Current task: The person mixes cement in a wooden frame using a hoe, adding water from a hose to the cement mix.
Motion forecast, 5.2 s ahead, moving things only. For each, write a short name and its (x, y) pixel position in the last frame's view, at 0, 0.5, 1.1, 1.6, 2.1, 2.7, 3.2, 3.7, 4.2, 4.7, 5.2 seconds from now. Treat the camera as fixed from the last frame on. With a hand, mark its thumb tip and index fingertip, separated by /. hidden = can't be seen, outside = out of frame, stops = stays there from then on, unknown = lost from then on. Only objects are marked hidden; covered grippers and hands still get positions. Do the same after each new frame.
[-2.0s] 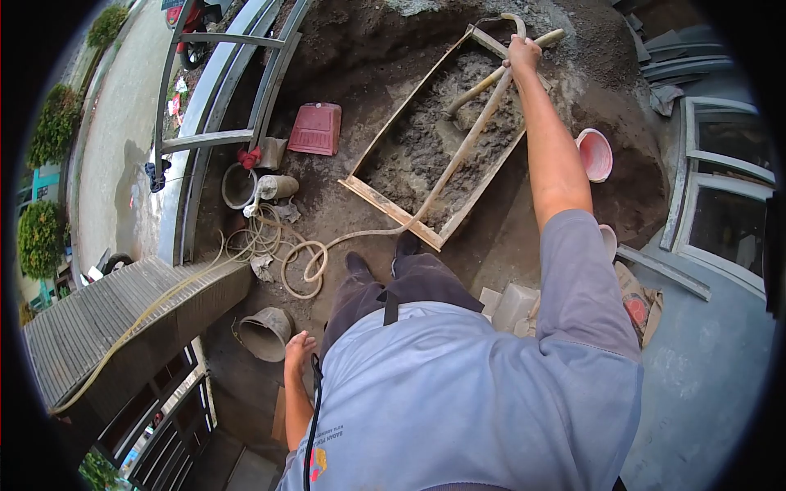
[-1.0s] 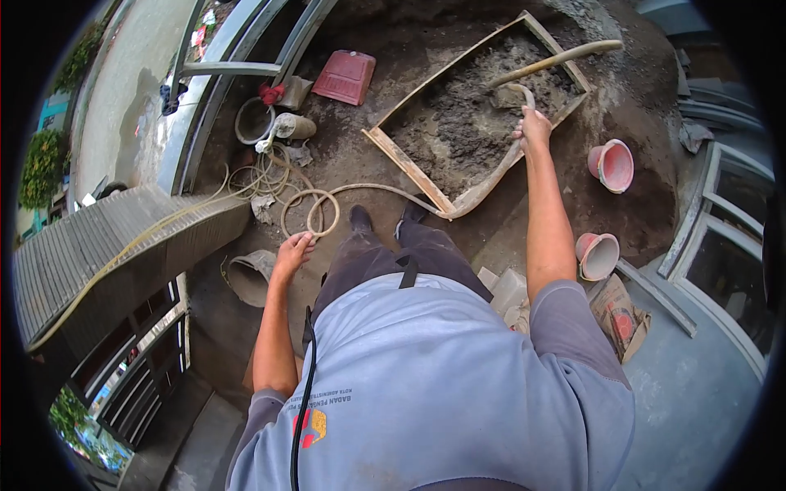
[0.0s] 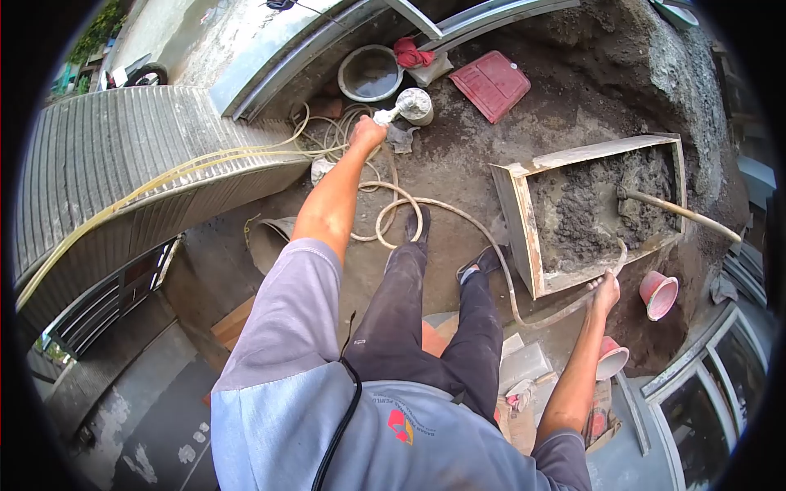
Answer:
beige water hose: (448, 206) (457, 205) (455, 204) (364, 244) (285, 244) (371, 206) stops
wooden-handled hoe: (669, 206) (669, 206) (669, 206) (669, 206) (669, 206) (669, 206) (669, 206) (669, 206) (673, 207) (631, 219) (607, 246)
left hand: (386, 126)/(366, 121) (382, 121)/(381, 117) (458, 270)/(460, 244) (349, 238)/(346, 218) (223, 226)/(222, 216) (301, 266)/(294, 261) (352, 293)/(345, 295) (505, 243)/(494, 230) (598, 270)/(588, 261) (612, 306)/(603, 298) (579, 303)/(567, 305)
right hand: (609, 268)/(605, 274) (594, 268)/(590, 270) (538, 208)/(536, 216) (502, 273)/(510, 262) (519, 400)/(519, 400) (500, 395)/(497, 393) (523, 378)/(520, 378) (598, 310)/(597, 311) (654, 205)/(655, 201) (638, 233)/(638, 232) (618, 226)/(614, 228)

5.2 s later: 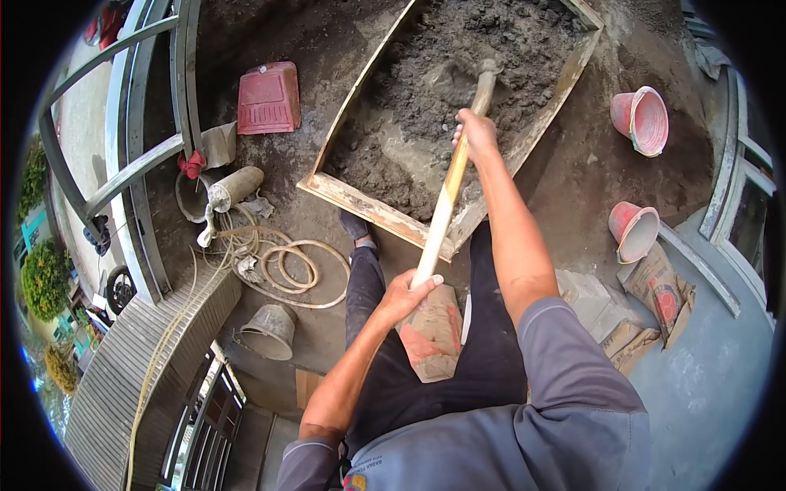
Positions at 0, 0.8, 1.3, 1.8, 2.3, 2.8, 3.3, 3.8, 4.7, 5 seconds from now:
wooden-handled hoe: (462, 153) (403, 201) (366, 199) (387, 170) (374, 214) (374, 162) (429, 126) (409, 182) (450, 112) (397, 103)
left hand: (437, 278)/(435, 283) (382, 321)/(377, 317) (358, 313)/(353, 311) (360, 283)/(356, 278) (353, 334)/(351, 327) (358, 275)/(355, 270) (384, 257)/(379, 249) (368, 309)/(363, 300) (390, 260)/(386, 250) (367, 215)/(362, 215)
right hand: (459, 112)/(458, 119) (409, 155)/(409, 161) (376, 157)/(378, 164) (404, 107)/(405, 112) (380, 175)/(386, 181) (384, 118)/(387, 125) (444, 68)/(448, 75) (418, 138)/(424, 143) (462, 61)/(465, 70) (407, 59)/(411, 67)

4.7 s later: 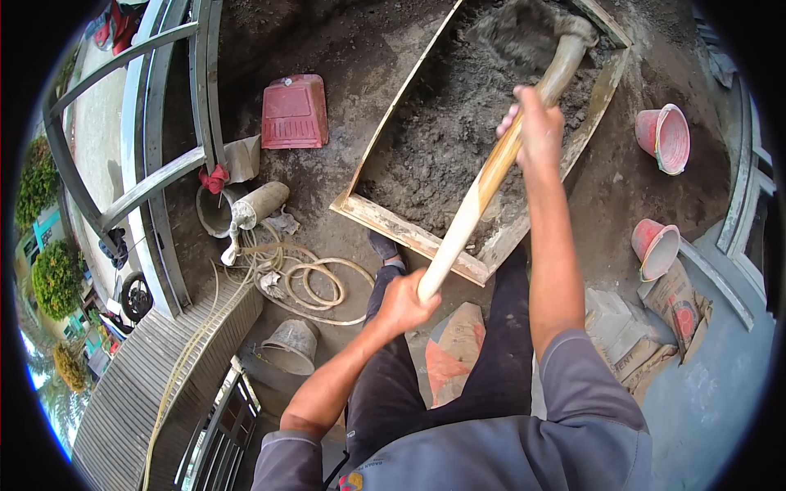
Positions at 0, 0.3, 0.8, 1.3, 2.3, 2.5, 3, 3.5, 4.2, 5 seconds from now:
wooden-handled hoe: (507, 147) (444, 130) (528, 132) (462, 160) (503, 179) (582, 144) (489, 213) (575, 152) (638, 143) (595, 138)
left hand: (436, 293)/(430, 282) (412, 247)/(405, 245) (452, 274)/(450, 257) (430, 296)/(424, 289) (453, 316)/(447, 307) (506, 283)/(500, 271) (414, 333)/(410, 325) (534, 266)/(530, 255) (529, 286)/(523, 269) (504, 293)/(493, 287)
right hand: (518, 92)/(519, 101) (447, 79)/(450, 88) (543, 75)/(542, 83) (460, 113)/(461, 124) (508, 128)/(511, 133) (593, 85)/(590, 94) (498, 169)/(497, 176) (577, 100)/(575, 109) (659, 77)/(653, 87) (616, 83)/(616, 94)

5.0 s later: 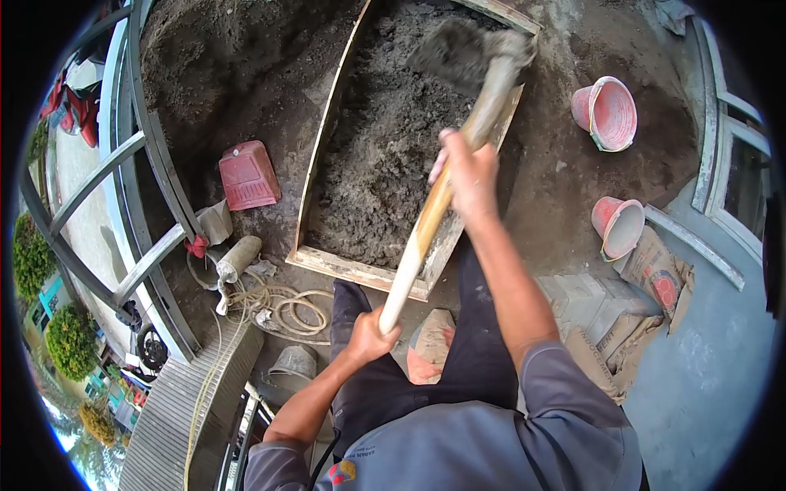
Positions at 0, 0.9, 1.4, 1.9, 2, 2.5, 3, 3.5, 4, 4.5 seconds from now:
wooden-handled hoe: (447, 184) (457, 167) (467, 140) (462, 140) (475, 92) (406, 183) (398, 94) (413, 177) (374, 117) (464, 90)
left hand: (398, 323)/(391, 319) (420, 305)/(413, 297) (450, 247)/(443, 240) (425, 286)/(420, 277) (444, 242)/(434, 240) (393, 309)/(387, 309) (380, 210)/(376, 209) (392, 309)/(387, 300) (374, 227)/(371, 228) (427, 228)/(421, 221)
right hand: (445, 132)/(454, 138) (455, 115)/(461, 119) (463, 101)/(465, 109) (457, 77)/(462, 86) (469, 23)/(474, 32) (399, 147)/(408, 148) (400, 40)/(404, 45) (398, 139)/(407, 139) (369, 77)/(373, 81) (455, 37)/(461, 47)

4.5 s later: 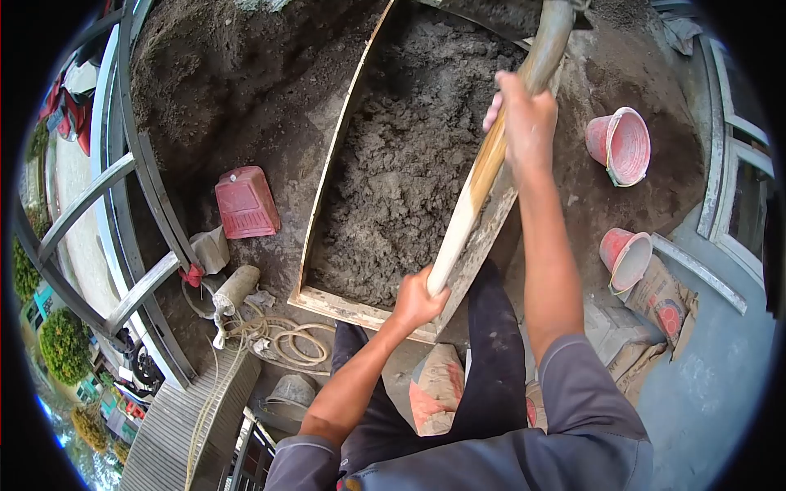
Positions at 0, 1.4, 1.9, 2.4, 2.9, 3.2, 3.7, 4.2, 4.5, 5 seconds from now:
wooden-handled hoe: (500, 137) (470, 209) (430, 104) (413, 213) (443, 120) (435, 199) (494, 139) (455, 235) (514, 154) (487, 220)
left hand: (445, 286)/(439, 277) (421, 332)/(416, 323) (401, 226)/(395, 225) (395, 342)/(390, 338) (417, 228)/(414, 227) (403, 327)/(399, 322) (461, 239)/(457, 239) (408, 355)/(404, 347) (461, 309)/(453, 301) (435, 363)/(428, 354)
right hand: (499, 75)/(503, 87) (474, 171)/(477, 178) (435, 49)/(439, 57) (397, 182)/(409, 183) (445, 73)/(448, 81) (429, 163)/(439, 163) (497, 97)/(500, 104) (458, 195)/(465, 193) (515, 85)/(515, 96) (487, 161)/(494, 168)

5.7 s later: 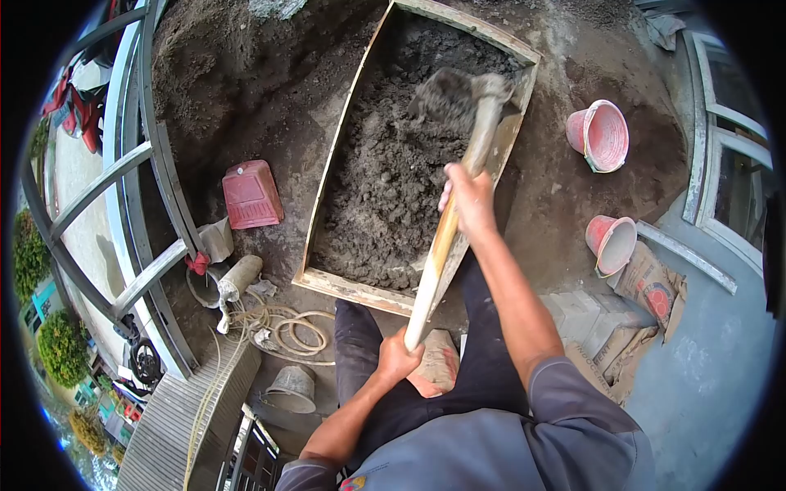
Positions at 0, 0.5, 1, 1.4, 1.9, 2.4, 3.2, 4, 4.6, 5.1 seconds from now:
wooden-handled hoe: (453, 211) (424, 201) (437, 177) (397, 279) (407, 238) (463, 204) (450, 235) (418, 236) (369, 273) (376, 218)
left hand: (420, 343)/(413, 333) (412, 322)/(407, 314) (417, 323)/(409, 313) (380, 388)/(375, 381) (398, 350)/(392, 341) (421, 343)/(412, 330) (412, 364)/(403, 350) (396, 361)/(390, 348) (361, 378)/(355, 372) (372, 324)/(365, 318)
right hand: (449, 168)/(455, 171) (417, 158)/(422, 162) (434, 111)/(439, 115) (394, 236)/(398, 239) (402, 185)/(406, 189) (465, 143)/(468, 152) (456, 163)/(458, 170) (414, 172)/(420, 176) (365, 227)/(369, 231) (370, 165)/(375, 171)

